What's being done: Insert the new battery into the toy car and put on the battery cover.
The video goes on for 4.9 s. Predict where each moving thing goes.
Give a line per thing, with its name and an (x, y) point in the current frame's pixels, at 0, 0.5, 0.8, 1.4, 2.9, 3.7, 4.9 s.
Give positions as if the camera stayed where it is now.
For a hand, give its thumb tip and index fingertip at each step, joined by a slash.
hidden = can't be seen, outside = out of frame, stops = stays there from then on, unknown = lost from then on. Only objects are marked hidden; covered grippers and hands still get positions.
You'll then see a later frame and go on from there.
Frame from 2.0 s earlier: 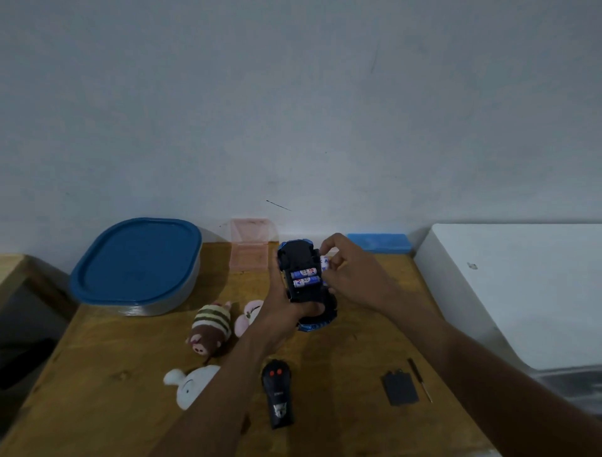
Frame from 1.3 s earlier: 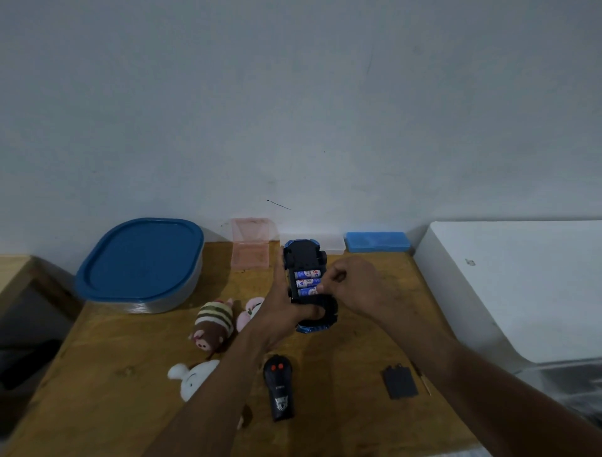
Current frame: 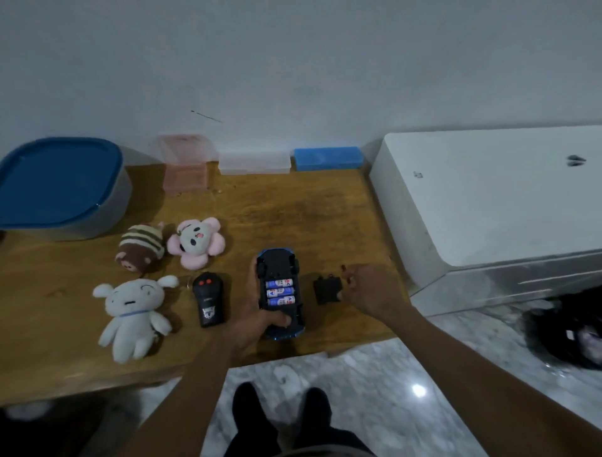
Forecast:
blue toy car: (280, 293) (275, 295) (274, 289) (293, 259) (291, 245) (291, 243) (322, 250)
blue and white battery: (281, 302) (277, 303) (275, 296) (294, 267) hidden hidden hidden
black battery cover: (327, 289) (329, 290) (330, 288) (328, 238) (290, 245) (289, 241) (323, 251)
left hand: (290, 324)/(265, 256) (288, 325)/(252, 259) (281, 321)/(254, 253) (295, 298)/(275, 226) (297, 288)/(273, 208) (296, 284)/(271, 205) (330, 291)/(303, 216)
right hand: (337, 293)/(342, 283) (335, 297)/(339, 276) (339, 285)/(343, 278) (344, 235)/(344, 231) (298, 237)/(303, 229) (302, 230)/(303, 227) (310, 234)/(338, 245)

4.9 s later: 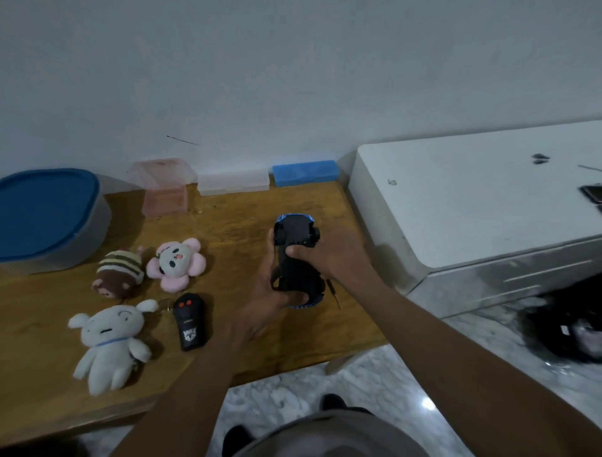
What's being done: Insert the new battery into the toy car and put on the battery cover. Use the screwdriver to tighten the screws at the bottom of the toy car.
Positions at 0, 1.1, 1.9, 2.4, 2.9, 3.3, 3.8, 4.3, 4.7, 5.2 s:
blue toy car: (298, 260) (278, 254) (293, 257) (269, 261) (262, 256) (266, 245) (266, 245) (268, 244) (269, 242) (268, 238)
black battery cover: (298, 261) (277, 253) (291, 255) (269, 260) (262, 255) (265, 243) (265, 242) (266, 242) (268, 240) (268, 236)
small black-handled screwdriver: (333, 292) (333, 292) (333, 292) (337, 297) (314, 246) (290, 200) (282, 202) (280, 203) (276, 196) (275, 193)
left hand: (309, 301)/(277, 228) (286, 294)/(267, 226) (301, 292)/(285, 231) (282, 295)/(255, 237) (271, 293)/(247, 231) (274, 278)/(251, 218) (276, 278)/(252, 218) (276, 277)/(252, 217) (277, 273)/(253, 213) (277, 270)/(251, 210)
right hand: (284, 245)/(312, 254) (289, 243)/(297, 245) (295, 260)/(314, 253) (331, 272)/(338, 280) (314, 238)/(310, 238) (296, 194)/(291, 187) (289, 198)/(281, 191) (287, 199)/(278, 194) (278, 193)/(274, 179) (273, 186)/(270, 174)

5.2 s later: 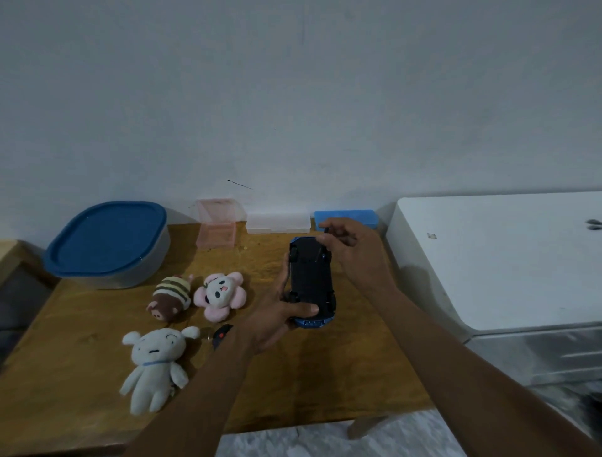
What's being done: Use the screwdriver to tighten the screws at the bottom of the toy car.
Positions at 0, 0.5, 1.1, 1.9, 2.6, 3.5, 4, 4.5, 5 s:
small black-handled screwdriver: (324, 240) (324, 240) (324, 244) (324, 241) (324, 241) (328, 244) (327, 250) (329, 248) (341, 246)
left hand: (318, 313)/(297, 253) (319, 314)/(298, 252) (318, 316)/(298, 254) (317, 314)/(298, 252) (318, 314)/(299, 253) (321, 316)/(302, 255) (321, 321)/(303, 259) (318, 321)/(301, 259) (311, 309)/(311, 279)
right hand: (322, 233)/(321, 223) (323, 231)/(319, 215) (326, 234)/(320, 217) (321, 232)/(317, 213) (322, 230)/(318, 212) (332, 236)/(324, 215) (333, 240)/(322, 222) (331, 238)/(330, 221) (339, 233)/(335, 219)

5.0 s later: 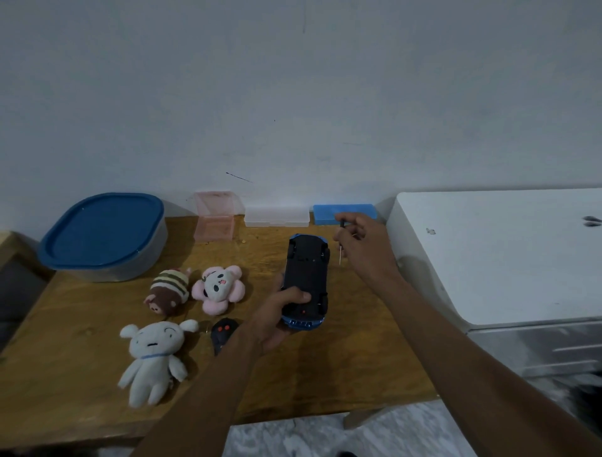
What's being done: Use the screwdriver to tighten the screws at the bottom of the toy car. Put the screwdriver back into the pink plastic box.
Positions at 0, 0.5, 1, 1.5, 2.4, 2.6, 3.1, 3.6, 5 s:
blue toy car: (306, 281) (303, 300) (299, 309) (303, 320) stops
black battery cover: (306, 277) (305, 296) hidden hidden hidden hidden hidden hidden hidden
small black-handled screwdriver: (341, 240) (345, 262) (359, 274) (371, 280) (333, 262) (279, 244) (220, 214) (212, 209) (204, 216)
left hand: (311, 304)/(311, 273) (298, 289)/(312, 282) (311, 303)/(288, 281) (323, 321)/(295, 277) (282, 279)/(258, 261) (229, 262)/(210, 243) (190, 242)/(180, 231) (184, 225)/(189, 223) (193, 231)/(197, 225)
right hand: (339, 228)/(336, 213) (341, 249)/(337, 237) (352, 260)/(347, 249) (363, 269)/(359, 256) (331, 249)/(330, 240) (283, 235)/(280, 225) (233, 205)/(229, 206) (232, 212)/(227, 207) (223, 209)/(219, 205)

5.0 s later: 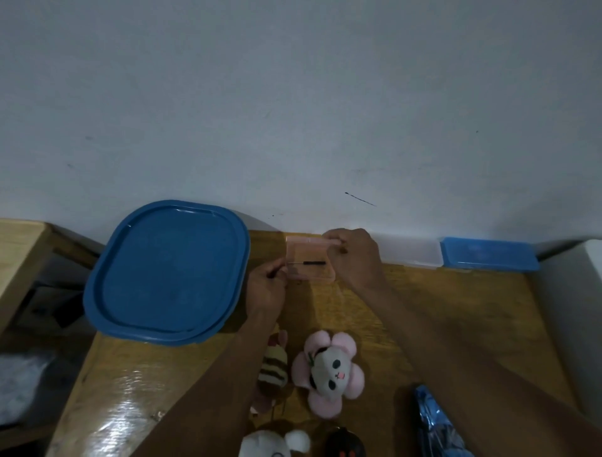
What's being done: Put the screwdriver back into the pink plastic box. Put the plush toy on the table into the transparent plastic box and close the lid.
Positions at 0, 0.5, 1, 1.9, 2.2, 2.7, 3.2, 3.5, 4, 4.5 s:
pink plastic box with hinged lid: (309, 258) (310, 259) (313, 251) (317, 247) stops
large blue container lid: (167, 270) (167, 270) (167, 270) (167, 270) (167, 270) (167, 270) (169, 271) (172, 269) (176, 269) (138, 297)
left hand: (286, 267)/(289, 256) (289, 265)/(294, 259) (292, 258)/(290, 253) (292, 266)/(296, 267) (278, 295)/(278, 284) (84, 319)/(78, 291) (138, 284)/(110, 255) (142, 285)/(107, 245) (141, 278)/(105, 244) (95, 314)/(42, 256)
right hand: (332, 244)/(324, 233) (327, 267)/(321, 256) (334, 265)/(328, 255) (346, 270)/(343, 262) (338, 301)/(341, 280) (232, 312)/(242, 326) (199, 273)/(224, 271) (209, 276)/(228, 266) (207, 271)/(241, 256) (180, 305)/(225, 284)

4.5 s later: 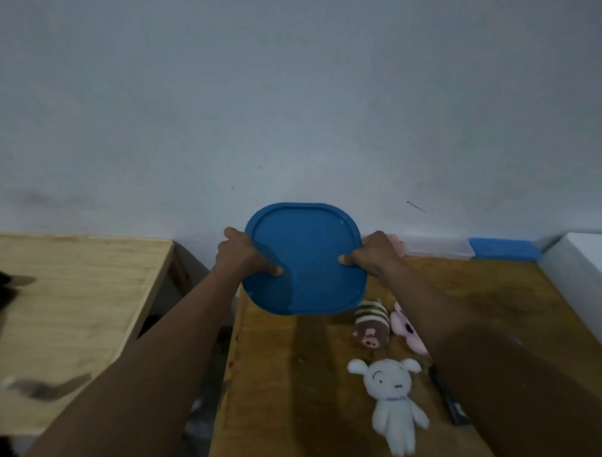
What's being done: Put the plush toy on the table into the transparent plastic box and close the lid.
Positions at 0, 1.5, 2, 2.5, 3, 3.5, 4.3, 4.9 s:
large blue container lid: (304, 258) (282, 421) (288, 404) stops
brown striped plush toy: (372, 323) (372, 323) (374, 322) (381, 319) (337, 222) (290, 247) (286, 241) (301, 251)
pink flower plush toy: (408, 329) (408, 329) (414, 325) (410, 319) (383, 226) (313, 249) (309, 250) (334, 253)
left hand: (283, 266)/(237, 237) (269, 396)/(234, 359) (388, 346)/(375, 296) (403, 336)/(385, 290) (357, 241)/(340, 195) (300, 259)/(288, 226) (294, 255)/(281, 224) (370, 293)/(355, 261)
right hand: (334, 259)/(353, 251) (364, 352)/(364, 353) (417, 328)/(424, 310) (417, 328)/(413, 298) (388, 239)/(381, 212) (319, 253)/(311, 229) (313, 259)/(307, 233) (393, 282)/(391, 261)

